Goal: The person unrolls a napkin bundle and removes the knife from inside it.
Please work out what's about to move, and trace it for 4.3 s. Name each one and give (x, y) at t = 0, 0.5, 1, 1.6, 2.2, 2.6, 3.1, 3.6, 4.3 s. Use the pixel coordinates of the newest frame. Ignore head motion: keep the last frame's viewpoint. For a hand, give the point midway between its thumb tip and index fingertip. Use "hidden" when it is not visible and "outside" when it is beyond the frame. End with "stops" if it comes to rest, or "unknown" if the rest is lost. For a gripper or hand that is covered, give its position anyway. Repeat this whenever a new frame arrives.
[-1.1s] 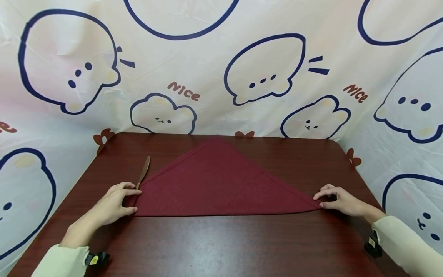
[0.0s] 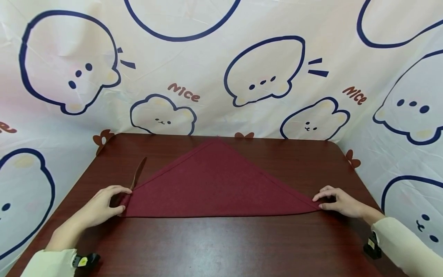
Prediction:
bronze table knife: (132, 185) (130, 185) (129, 185) (130, 185) (129, 185) (127, 186) (122, 185) (120, 186) (119, 186)
left hand: (125, 200) (118, 201) (121, 199) (126, 202) (124, 202) (122, 202) (118, 202) (112, 203) (109, 201)

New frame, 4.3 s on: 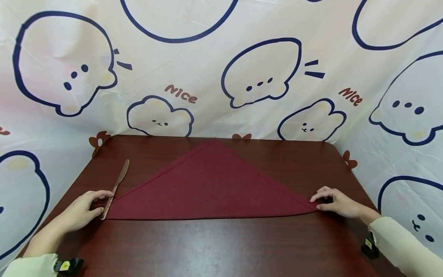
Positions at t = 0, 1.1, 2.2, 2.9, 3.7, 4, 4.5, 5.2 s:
left hand: (105, 203) (99, 203) (101, 194) (111, 192) (107, 195) stops

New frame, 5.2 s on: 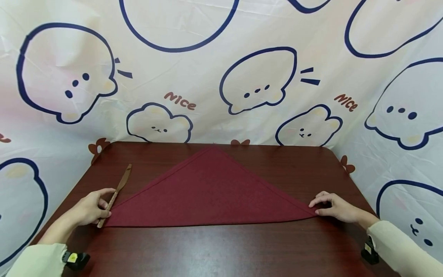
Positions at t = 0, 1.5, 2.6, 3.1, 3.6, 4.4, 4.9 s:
bronze table knife: (116, 195) (141, 180) (187, 176) (206, 174) (219, 171) (239, 168) (256, 172)
left hand: (109, 202) (137, 186) (184, 183) (202, 180) (216, 179) (236, 174) (253, 177)

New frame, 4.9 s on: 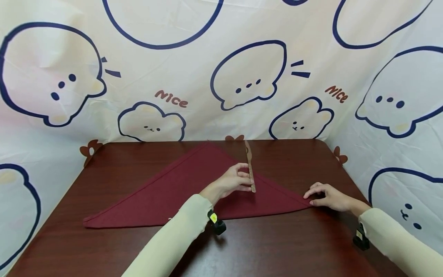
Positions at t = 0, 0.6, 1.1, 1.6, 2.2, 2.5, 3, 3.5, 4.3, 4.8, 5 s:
bronze table knife: (250, 167) (262, 163) (267, 164) (268, 162) stops
left hand: (248, 173) (259, 168) (264, 169) stops

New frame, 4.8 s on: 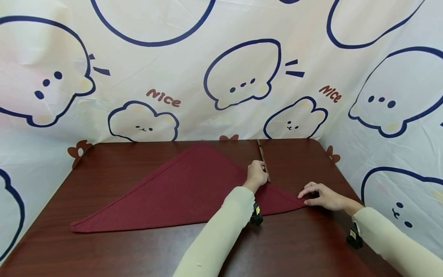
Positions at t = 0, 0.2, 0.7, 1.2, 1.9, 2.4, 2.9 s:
left hand: (261, 168) (262, 169) (263, 168) (265, 168) (260, 172) (249, 179) (238, 189)

